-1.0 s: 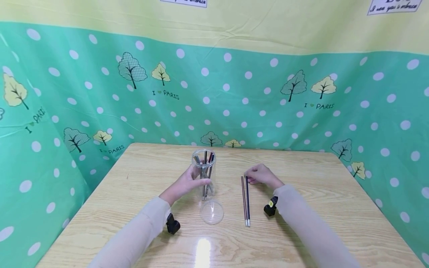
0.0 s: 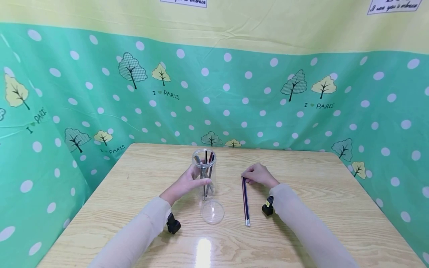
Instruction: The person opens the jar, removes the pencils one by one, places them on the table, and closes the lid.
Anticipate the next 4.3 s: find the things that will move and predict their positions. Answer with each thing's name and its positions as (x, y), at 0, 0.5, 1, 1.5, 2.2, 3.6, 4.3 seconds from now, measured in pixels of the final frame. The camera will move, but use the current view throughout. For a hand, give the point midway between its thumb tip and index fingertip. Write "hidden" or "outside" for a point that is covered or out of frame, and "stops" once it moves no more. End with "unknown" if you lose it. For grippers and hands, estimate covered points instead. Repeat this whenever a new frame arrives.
teal striped pencil: hidden hidden hidden hidden hidden (208, 172) (214, 157)
right hand: (241, 177) (241, 175) (237, 168) (229, 159) (209, 163) (206, 157) (223, 135)

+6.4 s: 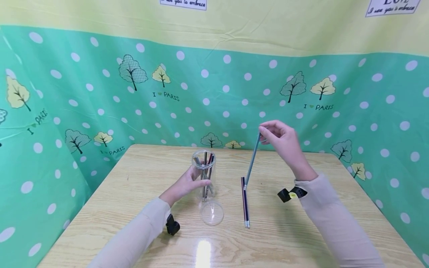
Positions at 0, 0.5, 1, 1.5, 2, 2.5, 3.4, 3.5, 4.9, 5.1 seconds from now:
teal striped pencil: (253, 160) (255, 176) (253, 192) (252, 200) (250, 201) stops
right hand: (258, 128) (253, 145) (251, 162) (249, 173) (247, 176) (246, 177) (243, 177) (244, 177) (232, 161) (227, 160)

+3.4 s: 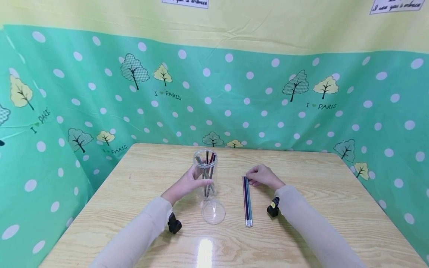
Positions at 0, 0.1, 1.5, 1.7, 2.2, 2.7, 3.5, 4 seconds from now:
right hand: (245, 177) (245, 176) (234, 161) (229, 160) (217, 161) (204, 167) (200, 167) (202, 163)

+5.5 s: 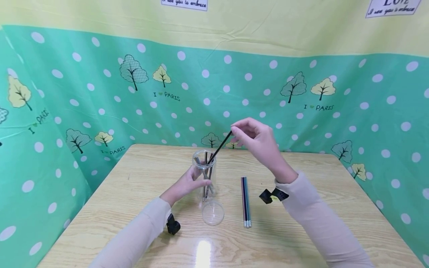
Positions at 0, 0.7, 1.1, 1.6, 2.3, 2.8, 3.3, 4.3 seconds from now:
black pencil: (219, 150) (231, 141) (242, 146) (250, 152) (254, 165) (257, 177) (253, 194) (251, 201)
right hand: (230, 130) (247, 117) (252, 116) (256, 121) (256, 135) (256, 147) (250, 164) (247, 177)

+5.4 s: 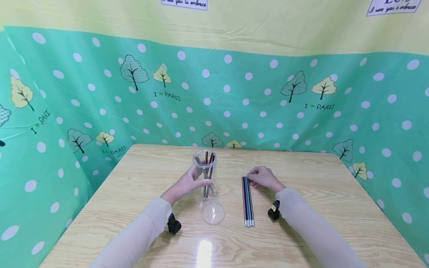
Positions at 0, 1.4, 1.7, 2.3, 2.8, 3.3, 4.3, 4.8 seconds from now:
right hand: (246, 177) (245, 171) (241, 165) (227, 155) (214, 151) (209, 153) (210, 152) (213, 143)

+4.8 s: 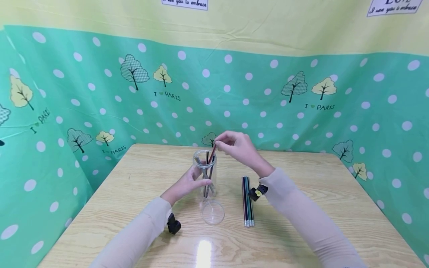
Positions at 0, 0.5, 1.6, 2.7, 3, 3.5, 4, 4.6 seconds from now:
red striped pencil: (209, 164) (212, 158) (227, 140) (250, 146) (255, 152) (257, 168) (256, 185) (254, 196)
right hand: (213, 143) (220, 135) (243, 116) (259, 114) (259, 120) (257, 137) (254, 153) (251, 167)

